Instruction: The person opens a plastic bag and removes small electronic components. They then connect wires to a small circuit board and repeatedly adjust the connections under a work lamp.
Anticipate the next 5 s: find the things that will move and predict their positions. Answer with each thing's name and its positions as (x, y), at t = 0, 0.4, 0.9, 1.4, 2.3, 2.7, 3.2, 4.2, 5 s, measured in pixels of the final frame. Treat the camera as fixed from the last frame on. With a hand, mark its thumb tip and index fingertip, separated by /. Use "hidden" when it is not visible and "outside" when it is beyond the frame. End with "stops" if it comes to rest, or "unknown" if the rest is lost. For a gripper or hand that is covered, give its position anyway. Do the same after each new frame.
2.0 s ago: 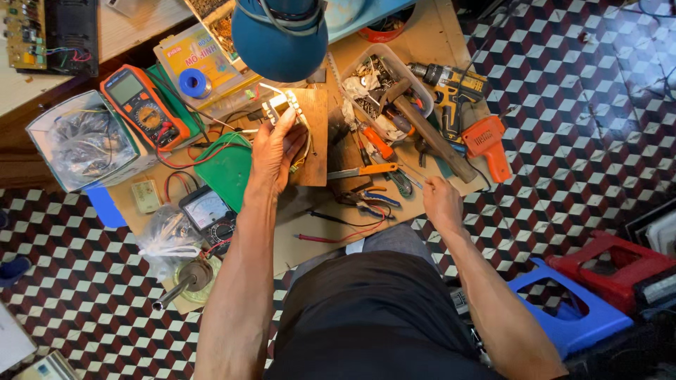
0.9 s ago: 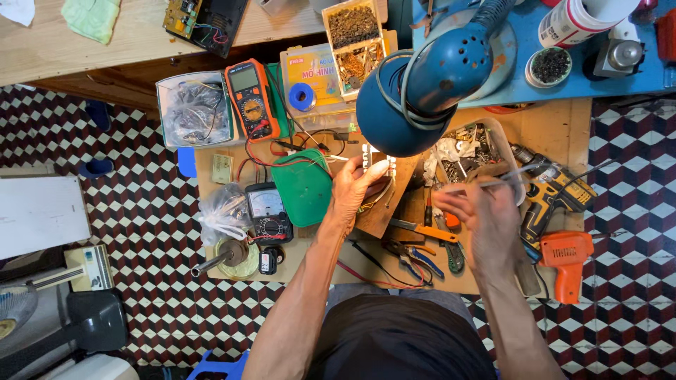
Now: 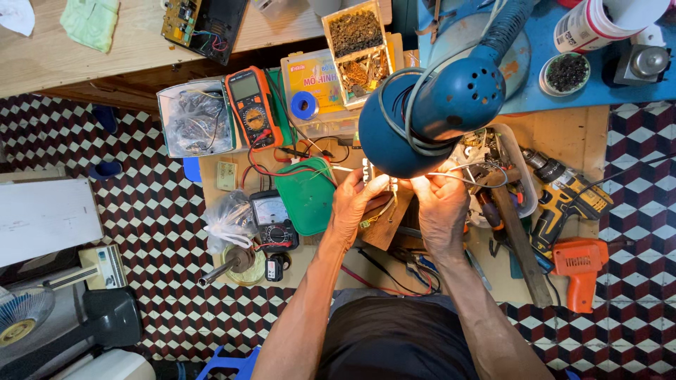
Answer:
left hand: (381, 179)/(380, 169) (380, 179)/(377, 167) (379, 177)/(377, 169) (379, 177)/(378, 168) (374, 174)/(379, 166) stops
right hand: (416, 175)/(419, 167) (412, 172)/(416, 165) (411, 171)/(415, 163) (408, 170)/(414, 158) (406, 168)/(412, 166) (403, 168)/(407, 168) (407, 166)/(408, 161) stops

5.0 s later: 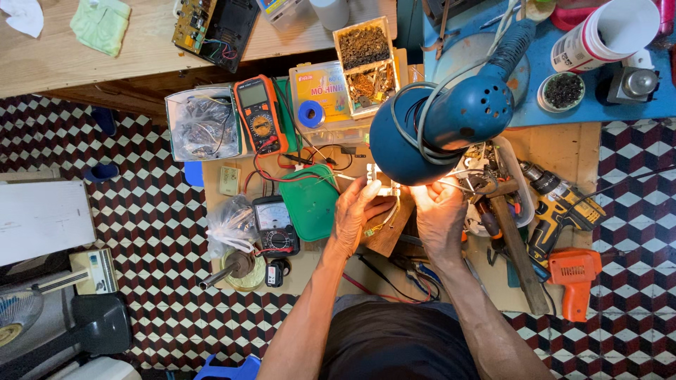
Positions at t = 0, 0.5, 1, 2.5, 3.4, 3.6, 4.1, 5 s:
short white wire: (459, 182) (438, 217) (424, 233) (451, 219) (453, 218) stops
right hand: (412, 178)/(419, 184) (402, 197)/(406, 190) (395, 201)/(400, 195) (407, 192)/(414, 192) stops

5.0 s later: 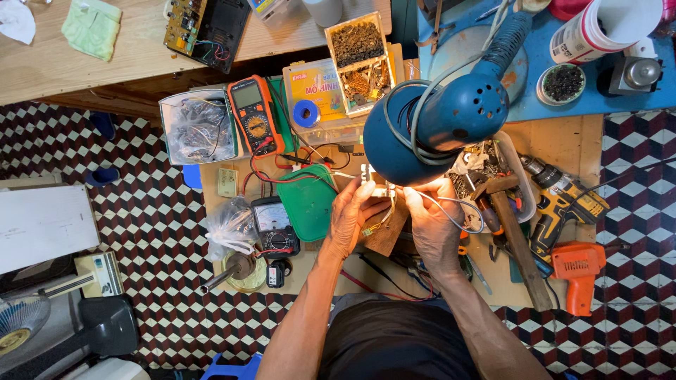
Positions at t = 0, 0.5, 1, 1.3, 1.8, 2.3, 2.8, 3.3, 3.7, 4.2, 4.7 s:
small transformer with wire leads: (377, 185) (377, 185) (377, 185) (377, 184) (377, 185) (377, 185) (377, 185) (378, 186) (376, 194) (411, 228) (401, 283)
short white wire: (454, 218) (454, 219) (455, 219) (455, 219) (455, 219) (456, 218) (456, 219) (459, 221) (498, 243) (551, 270) (424, 249)
left hand: (368, 185)/(378, 175) (368, 185)/(378, 175) (367, 184)/(379, 176) (367, 183)/(379, 176) (367, 184)/(379, 175) (367, 184)/(379, 175) (368, 184)/(380, 175) (368, 185)/(380, 177) (354, 195)/(376, 192) (381, 228)/(414, 237) (393, 265)/(387, 284)
right hand: (407, 190)/(414, 189) (409, 190)/(414, 190) (407, 191)/(414, 190) (409, 190)/(415, 190) (410, 191)/(416, 190) (411, 190)/(416, 190) (411, 190)/(416, 190) (413, 191)/(418, 191) (446, 212)/(451, 206) (489, 234)/(486, 222) (421, 266)/(411, 247)

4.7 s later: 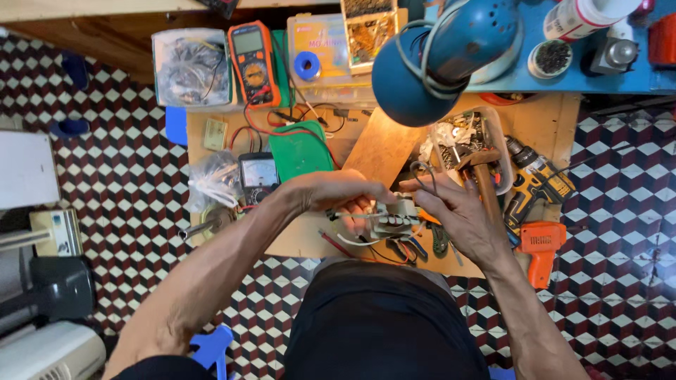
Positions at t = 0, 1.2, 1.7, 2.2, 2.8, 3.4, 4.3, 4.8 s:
small transformer with wire leads: (395, 216) (397, 143) (399, 124) (392, 127) (392, 133) (392, 140) (392, 141) (396, 145)
short white wire: (425, 177) (455, 151) (467, 167) (496, 133) (465, 147) stops
left hand: (391, 195)/(380, 220) (395, 151)/(395, 140) (400, 132)/(398, 106) (395, 129)/(395, 109) (387, 129)/(395, 122) (394, 138)/(390, 127) (395, 136)/(386, 129) (393, 141)/(392, 131)
right hand: (418, 197)/(408, 184) (419, 150)/(404, 153) (482, 141)/(456, 149) (454, 143)/(444, 145) (419, 159)/(424, 149) (414, 156)/(410, 146) (403, 148)/(409, 141) (429, 122)/(437, 121)

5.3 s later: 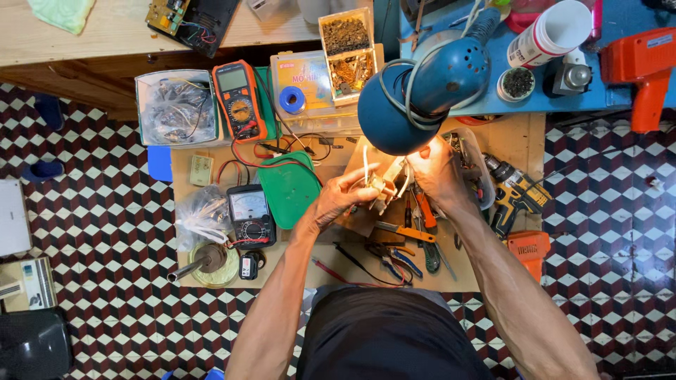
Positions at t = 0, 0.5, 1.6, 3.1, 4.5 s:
small transformer with wire leads: (380, 189) (363, 176) (384, 178) (384, 182) (379, 187)
left hand: (374, 190)/(378, 164) (341, 173)/(356, 170) (387, 189)/(373, 161) (382, 186)/(370, 169) (377, 186)/(375, 180)
right hand: (409, 149)/(411, 150) (424, 190)/(420, 196) (427, 198)/(415, 203) (400, 183)/(404, 181) (394, 190)/(399, 183)

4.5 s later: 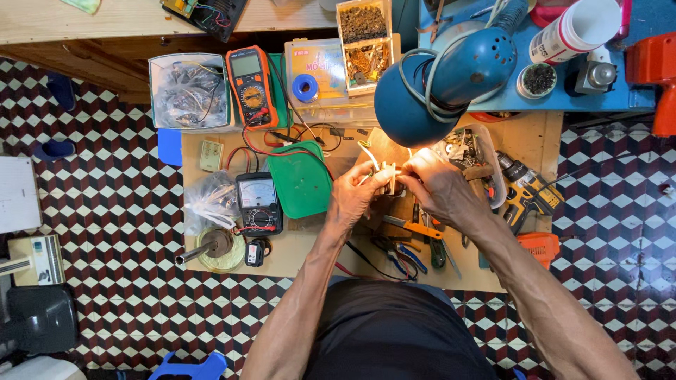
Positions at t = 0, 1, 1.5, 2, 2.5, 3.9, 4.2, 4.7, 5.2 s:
small transformer with wire leads: (387, 177) (390, 177) (393, 182) (373, 165) (382, 175) (382, 171) stops
left hand: (385, 176)/(383, 171) (389, 181)/(377, 163) (392, 180)/(388, 175) (373, 167)/(360, 156) (374, 177)/(366, 167) (384, 181)/(366, 165) (372, 173)/(375, 165) (383, 167)/(383, 163) (385, 166)/(382, 157)
right hand: (402, 181)/(407, 174) (405, 188)/(408, 175) (412, 184)/(413, 175) (419, 193)/(420, 194) (409, 188)/(414, 184) (404, 176)/(407, 171) stops

